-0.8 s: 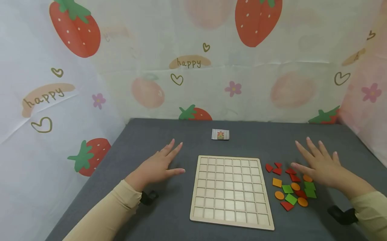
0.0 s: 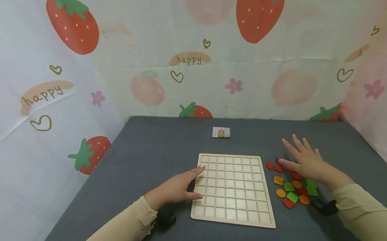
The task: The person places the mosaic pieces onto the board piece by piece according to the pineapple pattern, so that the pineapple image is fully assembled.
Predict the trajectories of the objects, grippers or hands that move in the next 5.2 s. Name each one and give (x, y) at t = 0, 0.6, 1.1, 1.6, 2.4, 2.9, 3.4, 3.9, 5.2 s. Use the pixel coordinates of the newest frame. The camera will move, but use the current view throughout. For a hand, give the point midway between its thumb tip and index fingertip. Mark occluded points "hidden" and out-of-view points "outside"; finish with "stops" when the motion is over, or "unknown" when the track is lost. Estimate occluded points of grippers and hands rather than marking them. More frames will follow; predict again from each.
red triangle piece: (279, 163) (279, 163) (279, 163) (279, 163) (279, 163) (279, 162) (281, 161) (263, 154) (229, 160)
left hand: (201, 176) (199, 190) stops

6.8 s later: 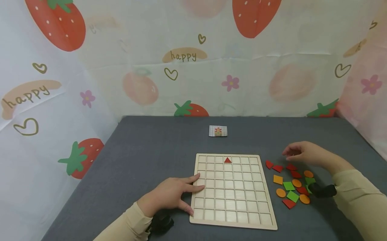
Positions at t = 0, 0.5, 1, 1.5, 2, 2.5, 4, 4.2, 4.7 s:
red quarter-circle piece: (291, 167) (291, 167) (291, 167) (291, 165) (285, 158) (271, 154) (223, 164) (221, 164) (220, 166)
right hand: (275, 155) (280, 164) (281, 165) (280, 163) (272, 154) (260, 151) (218, 160) stops

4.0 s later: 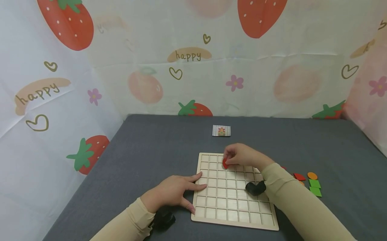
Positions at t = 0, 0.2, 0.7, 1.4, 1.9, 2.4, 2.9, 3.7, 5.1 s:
right hand: (220, 159) (219, 159) (218, 161) (216, 161) (215, 162) (216, 161) (226, 154) (267, 153) (271, 176)

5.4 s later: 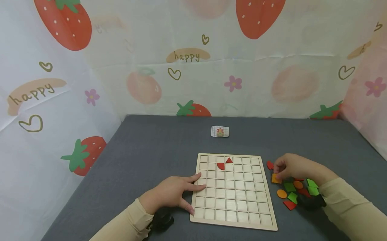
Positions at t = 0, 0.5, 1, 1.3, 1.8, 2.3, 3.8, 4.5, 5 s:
orange square piece: (276, 179) (259, 165) (239, 162) (231, 163) (230, 167) stops
right hand: (268, 174) (252, 160) (235, 158) (228, 159) (226, 162) (226, 162) (246, 155) (267, 162) (263, 163)

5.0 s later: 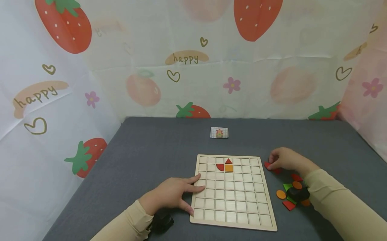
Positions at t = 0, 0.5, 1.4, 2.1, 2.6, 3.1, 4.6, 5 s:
red quarter-circle piece: (268, 165) (268, 166) (263, 158) (249, 162) (240, 165) (237, 168) stops
right hand: (262, 163) (264, 163) (256, 157) (243, 158) (233, 161) (233, 162) (234, 163) (246, 158)

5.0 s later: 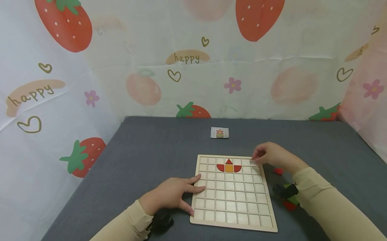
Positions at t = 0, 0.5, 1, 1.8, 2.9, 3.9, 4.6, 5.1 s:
red quarter-circle piece: (279, 171) (279, 171) (277, 171) (275, 165) (234, 168) (221, 177) stops
right hand: (247, 158) (265, 164) (270, 169) (267, 165) (230, 164) (218, 171) (219, 171) (221, 168)

